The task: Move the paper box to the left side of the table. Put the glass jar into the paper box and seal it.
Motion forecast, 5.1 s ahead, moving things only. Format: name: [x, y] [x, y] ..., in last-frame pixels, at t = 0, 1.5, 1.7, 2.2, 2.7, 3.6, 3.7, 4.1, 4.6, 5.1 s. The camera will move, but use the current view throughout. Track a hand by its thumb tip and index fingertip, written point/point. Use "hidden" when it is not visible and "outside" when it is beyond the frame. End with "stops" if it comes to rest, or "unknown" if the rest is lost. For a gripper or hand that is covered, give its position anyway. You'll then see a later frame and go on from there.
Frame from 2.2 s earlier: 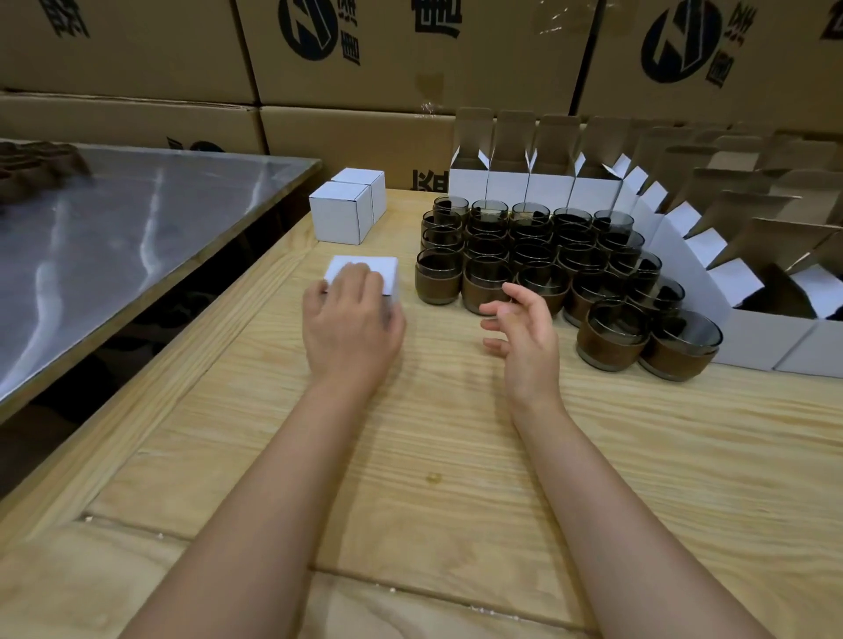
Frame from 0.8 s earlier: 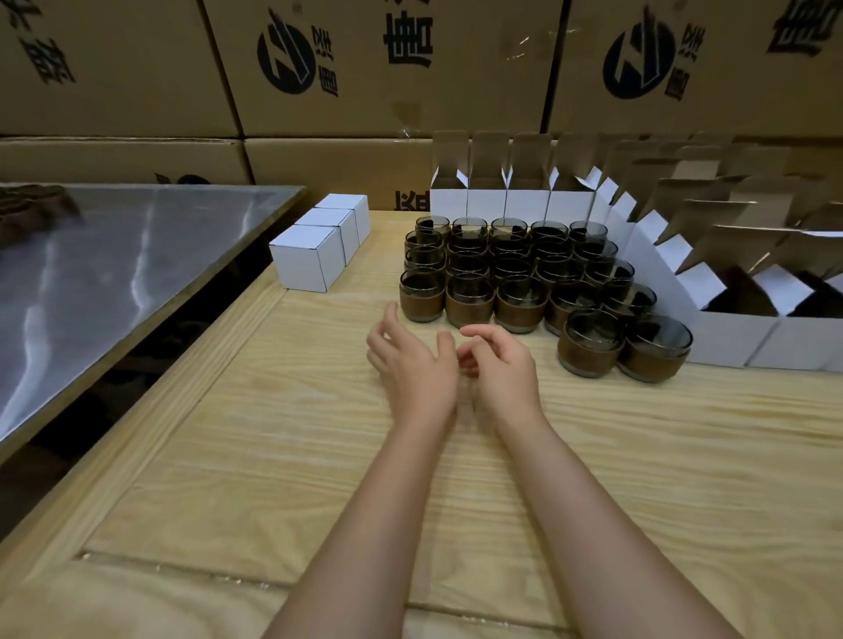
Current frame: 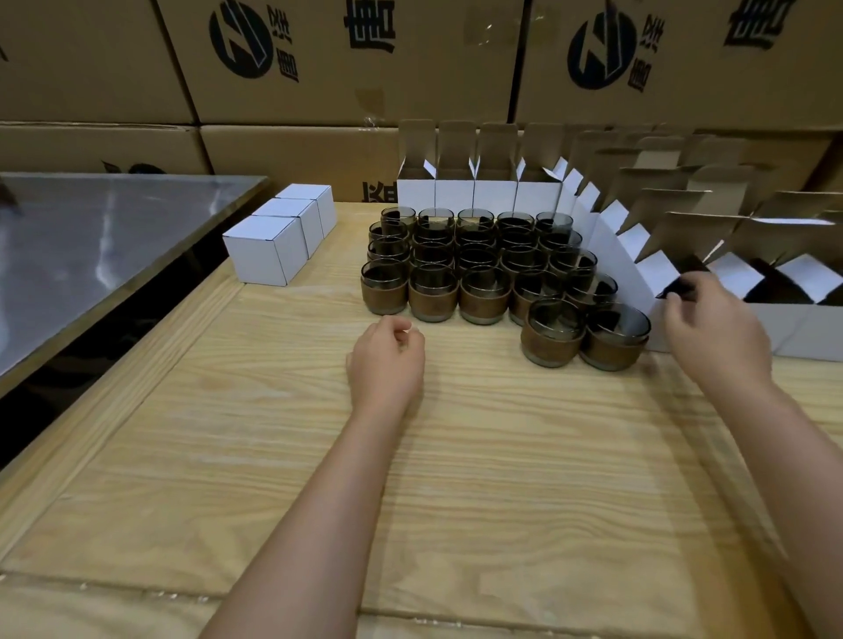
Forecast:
white paper box: [680, 306] [427, 353] [434, 355] [434, 355] [444, 351] [444, 361] stops
dark glass jar with brown sleeve: [552, 333] [552, 333] [552, 333] [552, 333] [548, 332] [427, 293] [429, 315] [436, 339] [448, 337] [449, 333]
left hand: [410, 327]/[410, 323] [409, 307]/[419, 286] [375, 306]/[385, 283] [371, 313]/[397, 277] [384, 316]/[400, 284] [382, 312]/[403, 281] [383, 313]/[405, 283] [387, 316]/[408, 282] [414, 309]/[403, 268] [420, 315]/[424, 285]
right hand: [676, 295]/[678, 285] [460, 331]/[452, 312] [490, 329]/[473, 313] [488, 324]/[462, 305] [527, 321]/[548, 307] [422, 281]/[418, 287] [423, 307]/[419, 315] [452, 335]/[438, 351] [493, 297]/[504, 260] [470, 290]/[482, 257]

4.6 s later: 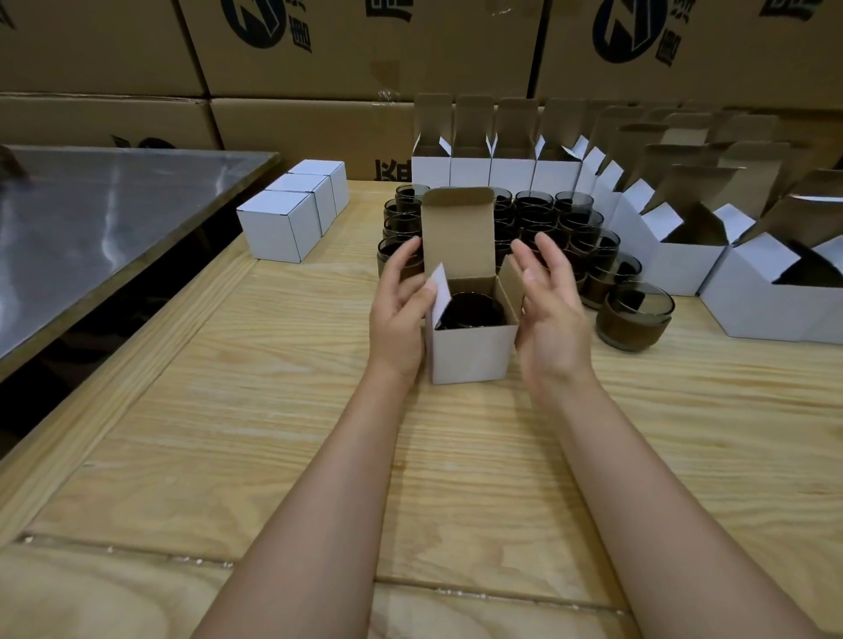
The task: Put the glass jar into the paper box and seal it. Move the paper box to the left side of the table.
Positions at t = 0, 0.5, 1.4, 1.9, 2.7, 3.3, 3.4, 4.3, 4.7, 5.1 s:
white paper box: [470, 337] [470, 334] [470, 334] [470, 327] [256, 255] [255, 248] stops
white paper box: [764, 292] [764, 292] [764, 292] [764, 292] [764, 292] [764, 292] [764, 292] [774, 288] [779, 306] [745, 380]
left hand: [435, 285]/[423, 243] [440, 291]/[446, 261] [452, 294]/[451, 288] [493, 315]/[467, 299] [273, 271]/[239, 228] [319, 245]/[261, 209] [350, 259]/[344, 257] [419, 315]/[420, 320] stops
right hand: [518, 273]/[529, 236] [498, 264]/[507, 231] [474, 318]/[485, 315] [497, 317]/[481, 282] [490, 301]/[466, 287] [477, 311]/[460, 296] [471, 313]/[459, 302] [744, 250]/[792, 239] [759, 283]/[788, 262] [721, 358]/[747, 336]

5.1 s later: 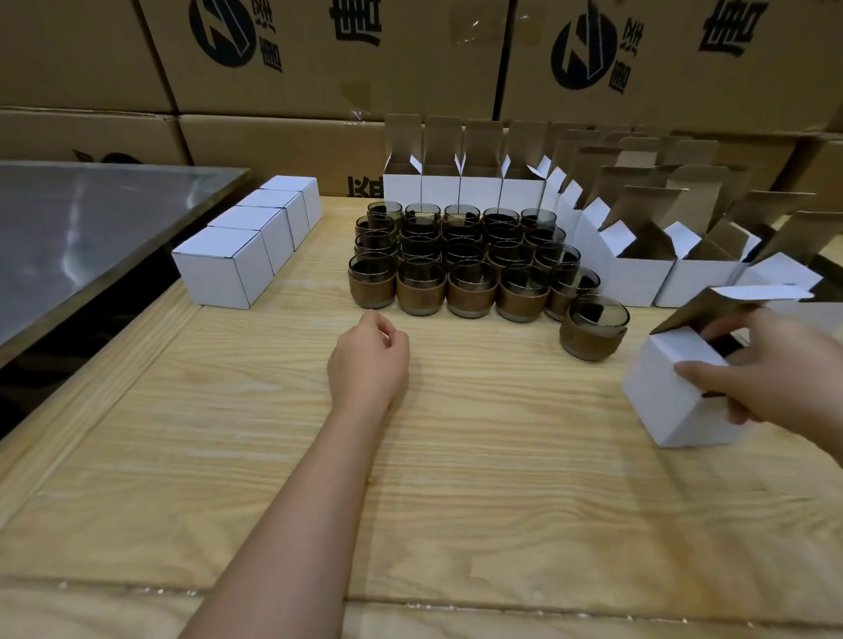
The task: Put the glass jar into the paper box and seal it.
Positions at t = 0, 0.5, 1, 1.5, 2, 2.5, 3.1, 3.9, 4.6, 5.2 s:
white paper box: [692, 386] [482, 359] [443, 352] [449, 349] [438, 357] [435, 359] [431, 356] [427, 366] [423, 366] [431, 361]
dark glass jar with brown sleeve: [594, 328] [594, 328] [594, 328] [594, 328] [594, 328] [594, 328] [582, 318] [427, 317] [421, 336] [431, 336]
left hand: [390, 331]/[392, 337] [420, 299]/[427, 302] [437, 316]/[422, 290] [428, 310]/[418, 276] [376, 313]/[388, 298] [416, 330]/[405, 299] [404, 329]/[399, 290] [387, 294]/[400, 288] [391, 307]/[399, 288] [406, 306]/[402, 266]
right hand: [670, 366]/[692, 346] [458, 319]/[464, 307] [454, 307]/[462, 291] [524, 313]/[502, 286] [492, 347]/[464, 286] [492, 342]/[462, 283] [561, 302]/[592, 284] [411, 320]/[422, 269] [417, 327]/[416, 315] [446, 315]/[453, 278]

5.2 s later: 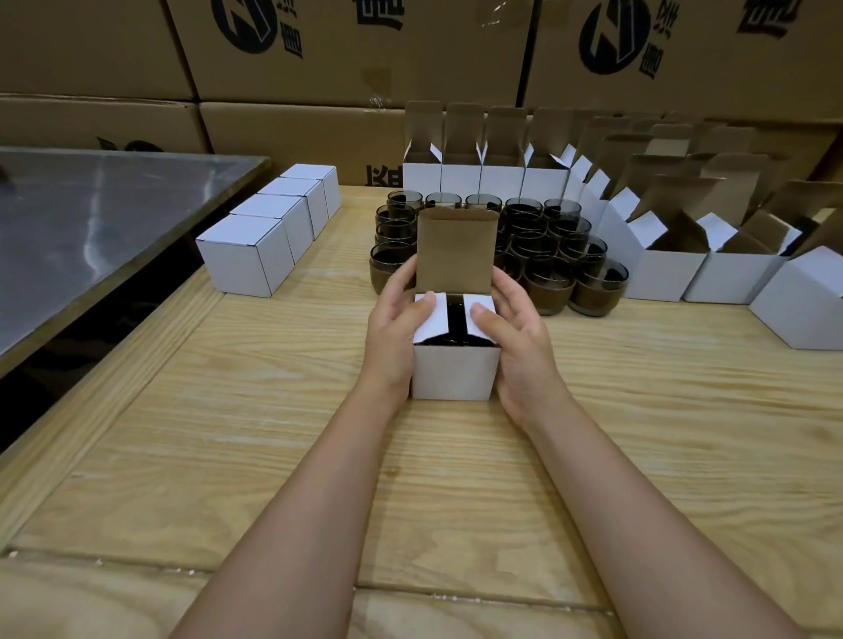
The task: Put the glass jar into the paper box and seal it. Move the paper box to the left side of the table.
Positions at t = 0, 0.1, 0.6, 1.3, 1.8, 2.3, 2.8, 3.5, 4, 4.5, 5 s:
white paper box: [456, 352] [454, 352] [454, 350] [452, 348] [434, 321] [236, 298] [233, 281] [218, 287] stops
white paper box: [802, 302] [802, 302] [802, 302] [802, 302] [802, 302] [802, 302] [802, 302] [802, 302] [814, 297] [720, 338] [496, 331]
left hand: [430, 296]/[427, 255] [431, 301]/[429, 261] [418, 294]/[434, 287] [442, 318]/[449, 292] [458, 319]/[430, 320] [229, 293]/[223, 281] [237, 275]/[220, 253] [434, 321]/[451, 317] [439, 322]/[454, 322] [460, 316]/[464, 322] [457, 294]/[460, 274]
right hand: [471, 306]/[479, 268] [468, 313]/[478, 264] [467, 303]/[474, 291] [473, 336]/[457, 335] [504, 305]/[477, 281] [494, 311]/[466, 293] [490, 309]/[465, 294] [567, 269]/[555, 256] [791, 306]/[830, 279] [702, 329]/[688, 328] [478, 329]/[464, 312]

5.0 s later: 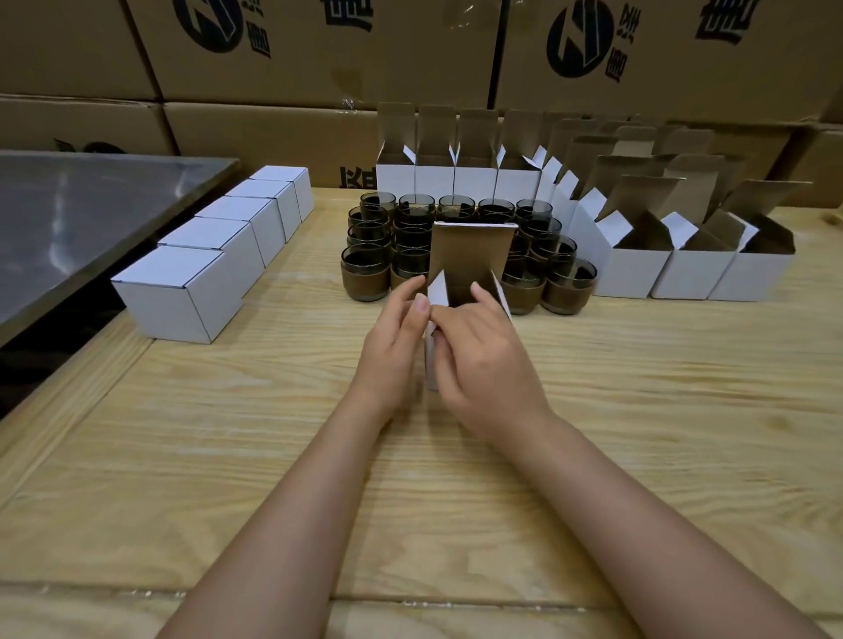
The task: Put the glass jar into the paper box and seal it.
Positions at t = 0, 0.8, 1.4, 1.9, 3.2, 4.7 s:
white paper box: [464, 332] [450, 353] [455, 359] [446, 350] [440, 356] [449, 352]
dark glass jar with brown sleeve: [568, 286] [568, 286] [568, 286] [571, 286] [439, 321] hidden
left hand: [426, 296]/[431, 276] [412, 324]/[416, 270] [413, 332]/[424, 287] [406, 326]/[406, 270] [403, 321]/[409, 271] [400, 289]/[427, 293]
right hand: [447, 331]/[434, 313] [512, 332]/[475, 276] [512, 329]/[481, 271] [549, 289]/[569, 280] [426, 319]/[452, 330] [455, 314]/[471, 303]

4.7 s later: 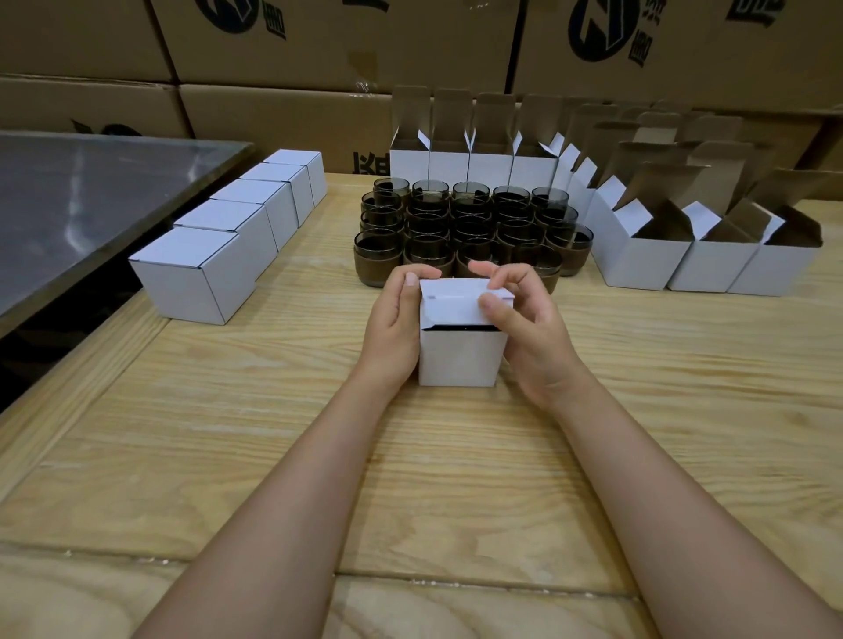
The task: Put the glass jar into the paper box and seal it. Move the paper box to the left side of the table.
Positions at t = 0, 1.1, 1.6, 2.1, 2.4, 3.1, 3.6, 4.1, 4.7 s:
white paper box: [462, 336] [460, 334] [458, 326] [246, 332] [177, 322] [158, 317] stops
white paper box: [644, 249] [644, 249] [644, 249] [644, 249] [644, 249] [644, 249] [644, 249] [644, 250] [498, 310]
left hand: [414, 273]/[440, 278] [417, 279]/[437, 282] [469, 306]/[459, 285] [279, 331]/[239, 303] [196, 324]/[162, 283] [439, 299]/[433, 270] [451, 310]/[439, 292] [450, 311]/[440, 297] [478, 293]/[456, 254]
right hand: [470, 298]/[485, 288] [477, 314]/[468, 321] [491, 311]/[463, 279] [507, 294]/[470, 283] [507, 296]/[470, 286] [496, 297]/[468, 290] [592, 256]/[601, 236] [647, 244]/[663, 225] [501, 292]/[514, 260]

